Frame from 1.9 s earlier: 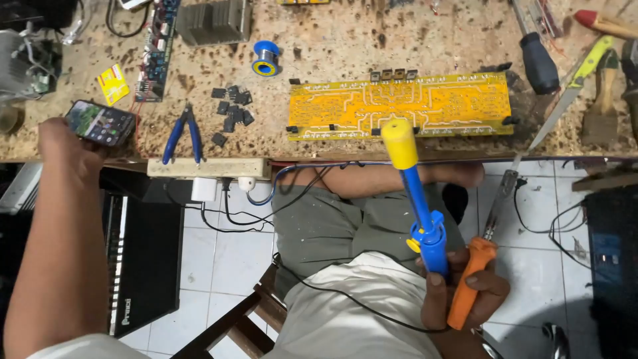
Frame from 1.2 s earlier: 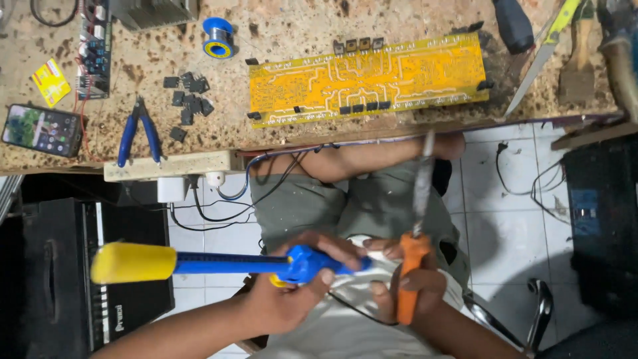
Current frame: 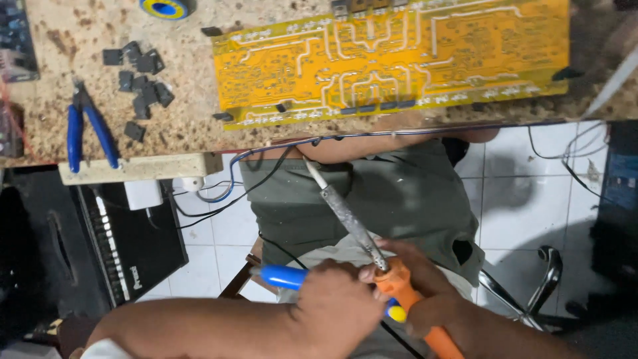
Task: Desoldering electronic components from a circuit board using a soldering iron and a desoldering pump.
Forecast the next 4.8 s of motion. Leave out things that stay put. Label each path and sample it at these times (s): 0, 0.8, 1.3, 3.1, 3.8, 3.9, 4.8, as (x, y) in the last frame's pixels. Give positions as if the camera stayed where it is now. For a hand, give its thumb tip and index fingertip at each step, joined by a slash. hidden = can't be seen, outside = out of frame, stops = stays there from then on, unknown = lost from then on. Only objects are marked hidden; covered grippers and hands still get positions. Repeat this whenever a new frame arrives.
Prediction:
blue and yellow desoldering pump: (374, 294) (308, 195) (277, 196) (197, 199) (172, 196) (161, 197) (112, 204)
orange-handled soldering iron: (391, 274) (480, 246) (417, 206) (431, 201) (434, 221) (430, 219) (406, 211)
left hand: (371, 293)/(368, 280) (284, 222)/(328, 188) (269, 214)/(294, 186) (178, 231)/(215, 180) (148, 240)/(180, 175) (139, 241)/(170, 174) (91, 269)/(105, 170)
right hand: (419, 335)/(384, 242) (488, 282)/(470, 255) (448, 239)/(429, 232) (437, 201)/(451, 226) (433, 250)/(430, 228) (429, 247)/(428, 225) (428, 246)/(413, 242)

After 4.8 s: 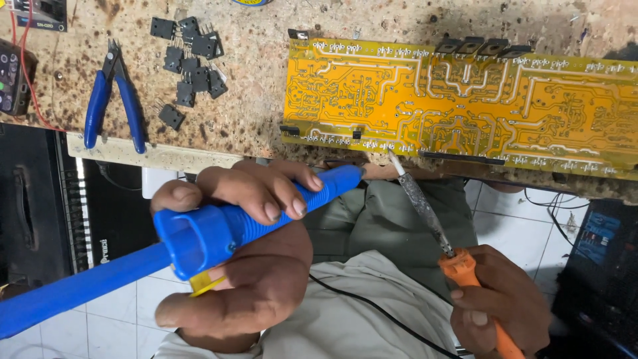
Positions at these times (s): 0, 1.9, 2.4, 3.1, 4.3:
blue and yellow desoldering pump: (197, 240) (371, 313) (387, 323) (327, 205) (325, 191)
orange-handled soldering iron: (456, 263) (517, 272) (415, 327) (465, 261) (477, 249)
left hand: (165, 320)/(195, 199) (353, 331)/(360, 292) (399, 321)/(389, 323) (351, 197)/(332, 150) (343, 185)/(333, 146)
right hand: (483, 309)/(455, 294) (539, 324)/(493, 285) outside (495, 303)/(475, 276) (510, 294)/(480, 271)

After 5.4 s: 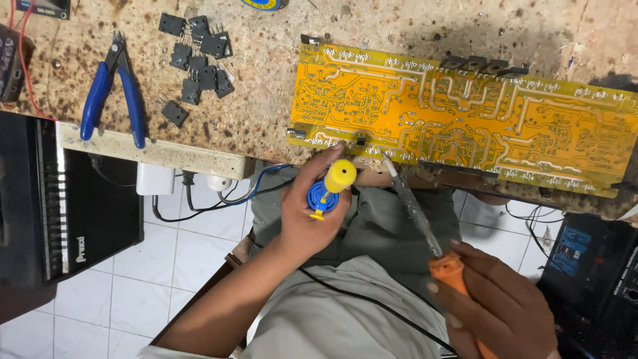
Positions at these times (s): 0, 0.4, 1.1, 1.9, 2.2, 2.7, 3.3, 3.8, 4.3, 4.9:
blue and yellow desoldering pump: (326, 191) (327, 192) (199, 239) (267, 182) (271, 175) (362, 303) (377, 330) (349, 326) (368, 300) (386, 310)
orange-handled soldering iron: (446, 266) (458, 268) (467, 261) (465, 261) (466, 265) (614, 305) (475, 351) (388, 346) (503, 306) (422, 296)
left hand: (345, 186)/(337, 150) (346, 187)/(338, 151) (187, 313)/(197, 204) (241, 277)/(269, 146) (241, 267)/(262, 148) (365, 325)/(379, 284) (348, 324)/(362, 312) (398, 314)/(395, 314) (342, 310)/(357, 283) (399, 314)/(386, 321)
right hand: (459, 315)/(435, 285) (481, 312)/(452, 284) (497, 300)/(466, 284) (494, 307)/(463, 284) (498, 316)/(472, 288) (597, 348)/(541, 289) outside outside (503, 341)/(501, 340) (427, 329)/(422, 326)

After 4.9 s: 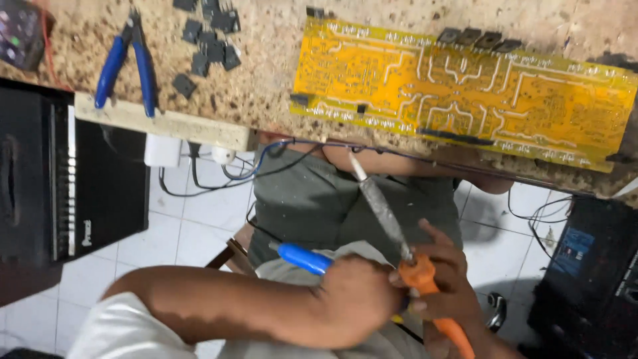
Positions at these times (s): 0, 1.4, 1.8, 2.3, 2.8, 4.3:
blue and yellow desoldering pump: (384, 294) (285, 147) (285, 148) (285, 147) (286, 147) (237, 121)
orange-handled soldering iron: (417, 270) (450, 254) (451, 251) (451, 251) (450, 254) (466, 251)
left hand: (397, 298)/(383, 304) (305, 126)/(292, 119) (305, 127)/(292, 120) (305, 127)/(293, 119) (306, 127)/(292, 118) (165, 206)/(242, 89)
right hand: (421, 302)/(416, 298) (451, 290)/(439, 274) (463, 292)/(444, 276) (463, 294)/(443, 276) (463, 296)/(444, 276) (493, 292)/(462, 288)

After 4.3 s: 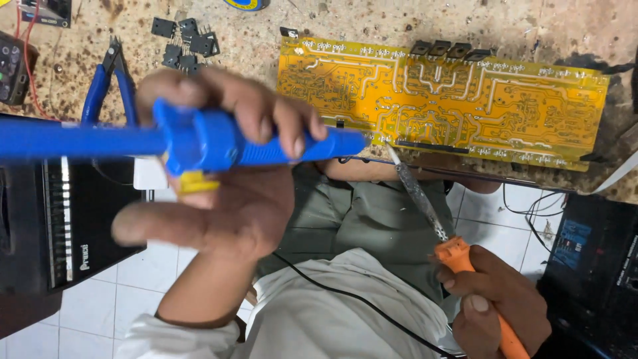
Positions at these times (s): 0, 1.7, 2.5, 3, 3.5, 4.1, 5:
blue and yellow desoldering pump: (197, 142) (362, 306) outside outside outside (258, 274) (313, 225)
orange-handled soldering iron: (452, 251) (604, 299) outside outside outside (465, 282) (449, 275)
left hand: (125, 233)/(202, 109) (345, 327)/(380, 287) outside outside outside (286, 277)/(283, 272) (338, 209)/(338, 182)
right hand: (479, 291)/(450, 288) outside/(555, 323) outside outside outside (480, 324)/(482, 288) (450, 291)/(435, 275)

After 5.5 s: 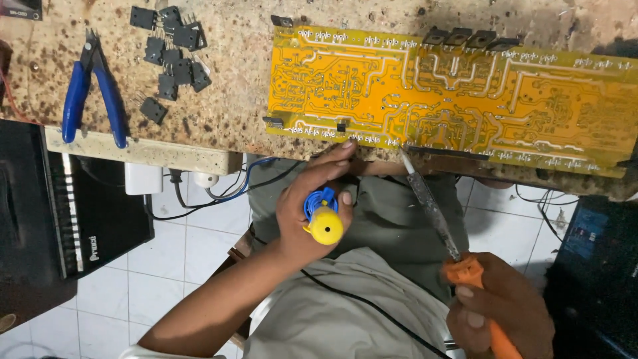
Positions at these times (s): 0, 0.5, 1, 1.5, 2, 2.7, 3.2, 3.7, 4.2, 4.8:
blue and yellow desoldering pump: (321, 210) (323, 208) (323, 207) (201, 202) (192, 98) (265, 199) (149, 122) (263, 80) (341, 61) (244, 229)
orange-handled soldering iron: (463, 269) (477, 273) (478, 268) (483, 258) (485, 263) (464, 268) (473, 271) (476, 272) (473, 267) (600, 304)
left hand: (348, 192)/(347, 168) (348, 192)/(347, 167) (350, 192)/(348, 165) (148, 279)/(217, 157) (109, 139)/(208, 38) (171, 212)/(282, 165) (55, 172)/(163, 54) (174, 123)/(311, 75) (304, 122)/(358, 29) (296, 289)/(264, 227)
right hand: (460, 287)/(453, 269) (482, 331)/(470, 321) (479, 311)/(471, 322) (489, 315)/(480, 314) (496, 307)/(477, 313) (450, 306)/(454, 295) (460, 307)/(466, 316) (469, 308)/(472, 317) (463, 303)/(463, 305) (564, 354)/(535, 303)

